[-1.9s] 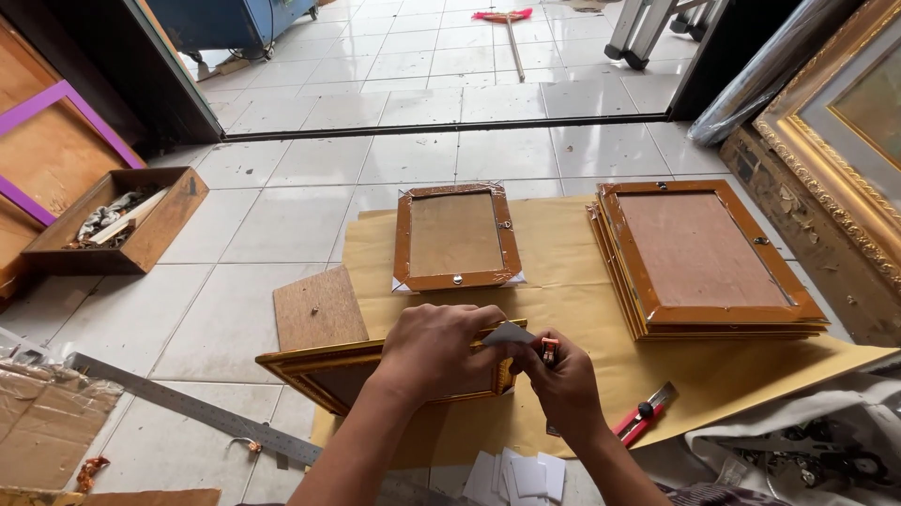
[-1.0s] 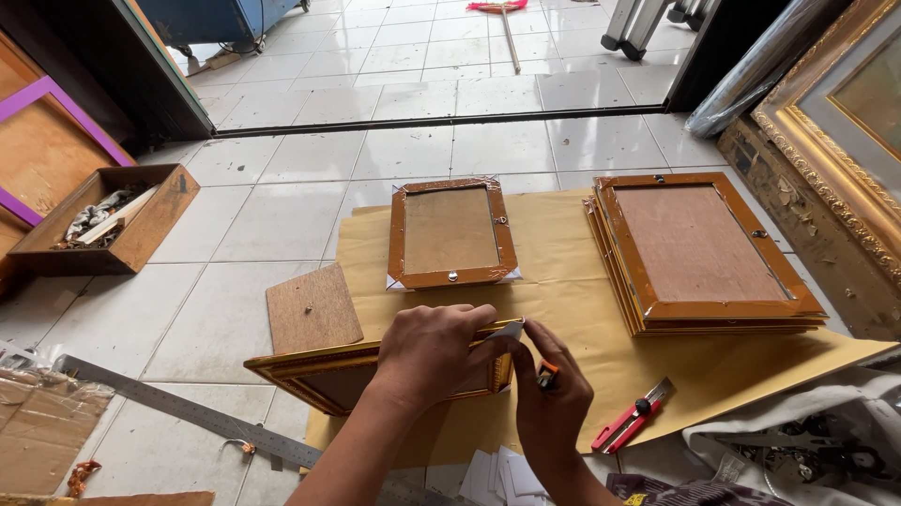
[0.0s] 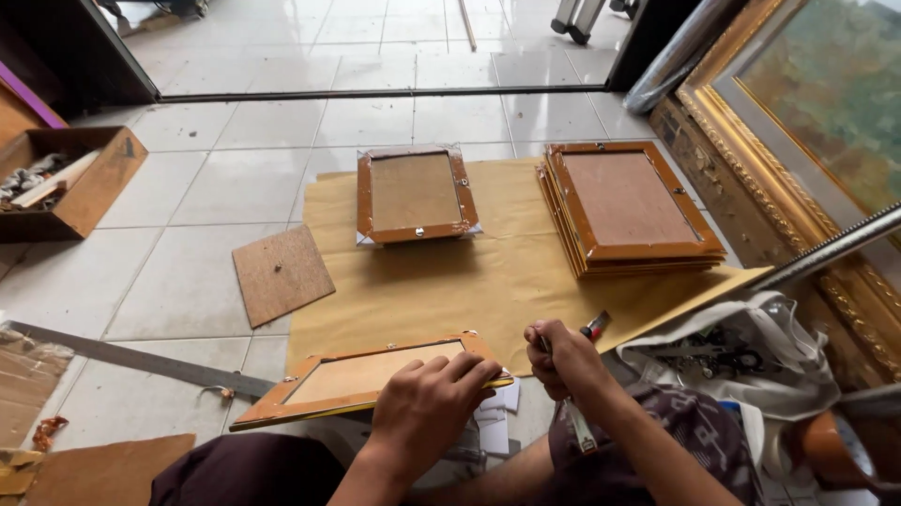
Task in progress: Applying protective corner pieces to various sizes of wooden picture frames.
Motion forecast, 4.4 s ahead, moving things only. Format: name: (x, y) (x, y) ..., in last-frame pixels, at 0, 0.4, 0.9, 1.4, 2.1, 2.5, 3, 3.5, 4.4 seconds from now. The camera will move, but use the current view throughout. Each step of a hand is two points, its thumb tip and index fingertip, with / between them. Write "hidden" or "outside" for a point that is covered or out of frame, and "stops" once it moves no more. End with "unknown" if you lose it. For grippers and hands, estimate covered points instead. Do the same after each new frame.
small gold-edged wooden picture frame: (369, 378) (363, 404) (368, 406) (351, 392) (340, 363) (342, 361) (341, 362) (330, 413) (328, 406)
metal stapler with orange tip: (566, 391) (516, 414) (516, 421) (521, 395) (537, 360) (532, 378) (546, 388) (528, 392) (517, 408)
white paper corner protector: (503, 378) (497, 432) (498, 432) (495, 404) (477, 358) (477, 352) (482, 351) (482, 422) (479, 425)
left hand: (480, 386)/(489, 363) (476, 433)/(488, 409) (478, 428)/(485, 410) (480, 407)/(474, 393) (465, 359)/(457, 349) (471, 350)/(461, 346) (460, 352)/(466, 343) (461, 423)/(468, 410) (455, 427)/(469, 412)
right hand: (542, 327)/(537, 343) (515, 445)/(505, 389) (513, 440)/(506, 396) (505, 416)/(496, 374) (493, 343)/(495, 349) (497, 351)/(487, 342) (496, 354)/(491, 342) (497, 379)/(505, 394) (483, 417)/(476, 392)

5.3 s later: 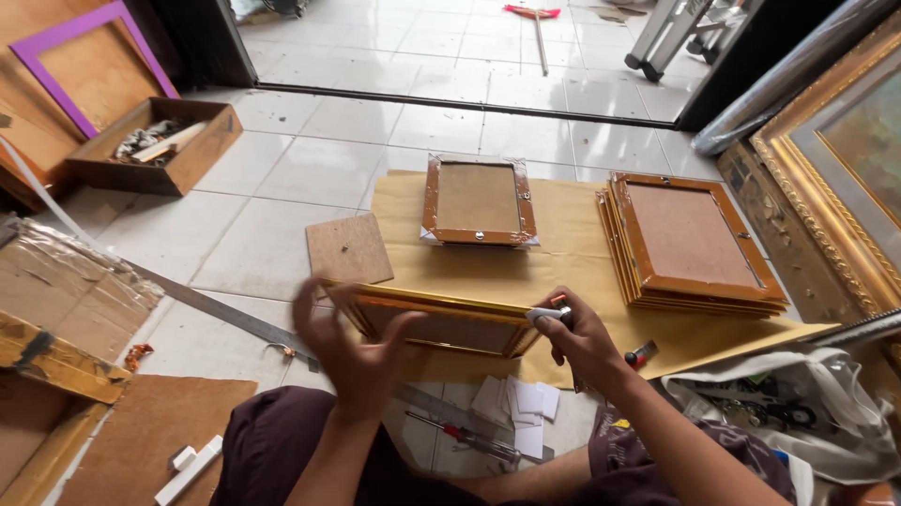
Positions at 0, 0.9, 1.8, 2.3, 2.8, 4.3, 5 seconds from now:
small gold-edged wooden picture frame: (439, 320) (471, 295) (482, 265) (492, 249) (491, 245) (468, 341) (461, 365)
metal stapler with orange tip: (569, 335) hidden (610, 275) (578, 282) (600, 261) (615, 360) (614, 406)
white paper corner protector: (543, 316) (365, 263) (397, 224) (412, 212) (414, 209) (372, 351) (363, 380)
white paper corner protector: hidden hidden (609, 220) (564, 238) (566, 230) (581, 369) (578, 407)
left hand: (421, 310)/(365, 290) (488, 285)/(479, 273) (549, 246)/(543, 234) (557, 244)/(551, 223) (571, 239)/(544, 224) (568, 376)/(570, 354) (562, 411)/(566, 389)
right hand: (537, 321)/(541, 317) (535, 406)/(532, 374) (629, 227)/(627, 225) (576, 253)/(577, 252) (572, 243)/(581, 235) (611, 359)/(601, 353) (590, 424)/(585, 372)

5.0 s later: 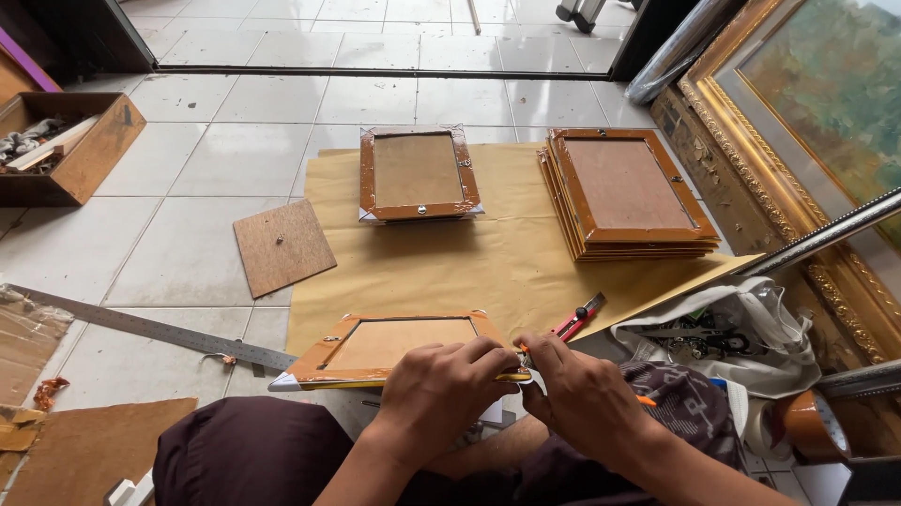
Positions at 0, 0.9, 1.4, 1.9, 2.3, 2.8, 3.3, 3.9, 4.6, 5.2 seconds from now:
small gold-edged wooden picture frame: (394, 350) (390, 299) (392, 261) (400, 240) (394, 253) (385, 291) (383, 292) (393, 278) (403, 298) (392, 181)
metal stapler with orange tip: (556, 368) (554, 297) (546, 238) (521, 221) (564, 260) (557, 282) (554, 290) (541, 258) (532, 285) (580, 257)
white paper corner protector: (283, 382) (292, 277) (295, 211) (304, 175) (299, 197) (281, 264) (282, 268) (291, 249) (276, 296) (239, 110)
white paper corner protector: (518, 375) (510, 278) (504, 220) (498, 180) (507, 199) (514, 265) (515, 269) (513, 244) (504, 276) (349, 278)
left hand: (503, 382)/(504, 360) (508, 288)/(502, 274) (501, 216)/(492, 220) (501, 178)/(484, 171) (496, 202)/(494, 198) (496, 272)/(497, 254) (503, 279)/(489, 266) (494, 251)/(486, 230) (275, 279)/(339, 317) (315, 226)/(332, 245)
right hand: (535, 389)/(525, 339) (525, 286)/(524, 268) (508, 213)/(513, 221) (501, 187)/(503, 177) (538, 166)/(525, 186) (515, 288)/(510, 244) (517, 299)/(516, 261) (508, 261)/(500, 214) (497, 290)/(502, 272) (545, 197)/(540, 200)

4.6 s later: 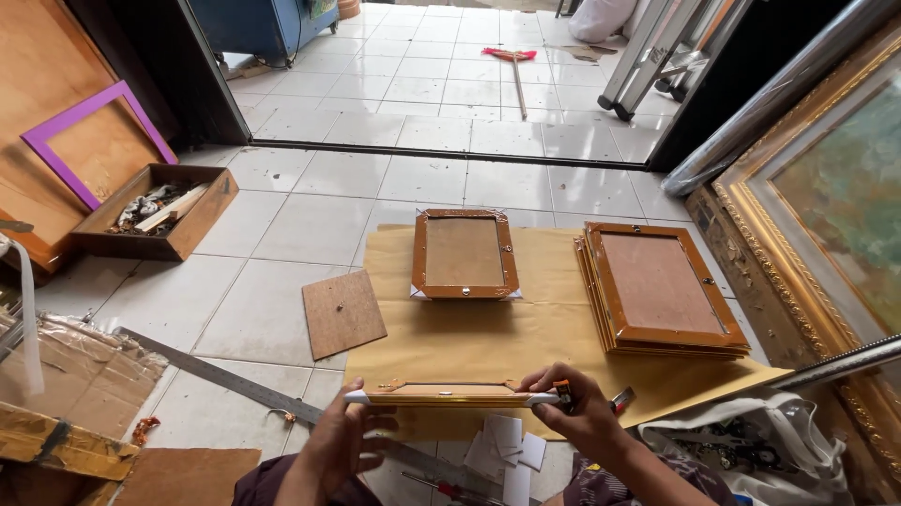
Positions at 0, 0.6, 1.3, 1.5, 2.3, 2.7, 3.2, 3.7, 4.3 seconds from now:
small gold-edged wooden picture frame: (450, 395) (450, 290) (476, 304) (468, 266) (461, 253) stops
metal stapler with orange tip: (566, 399) (611, 376) (563, 341) (542, 315) (555, 385) (567, 405) (585, 415) (585, 415) hidden
white paper corner protector: (356, 398) (347, 249) hidden hidden hidden hidden hidden hidden hidden
white paper corner protector: (542, 399) (413, 386) hidden hidden hidden hidden hidden hidden hidden
left hand: (354, 379)/(399, 413) (391, 340)/(402, 355) (429, 309)/(417, 299) (424, 272)/(409, 265) (405, 343)/(402, 355) (421, 396)/(409, 412) (433, 416)/(427, 406) (527, 376)/(521, 360) (637, 299)/(627, 299)
right hand: (536, 413)/(541, 399) (581, 335)/(577, 330) (552, 336)/(545, 331) (530, 288)/(524, 286) (547, 383)/(546, 361) (548, 405)/(553, 395) (601, 387)/(599, 380) (674, 338)/(668, 336) (682, 314)/(673, 325)

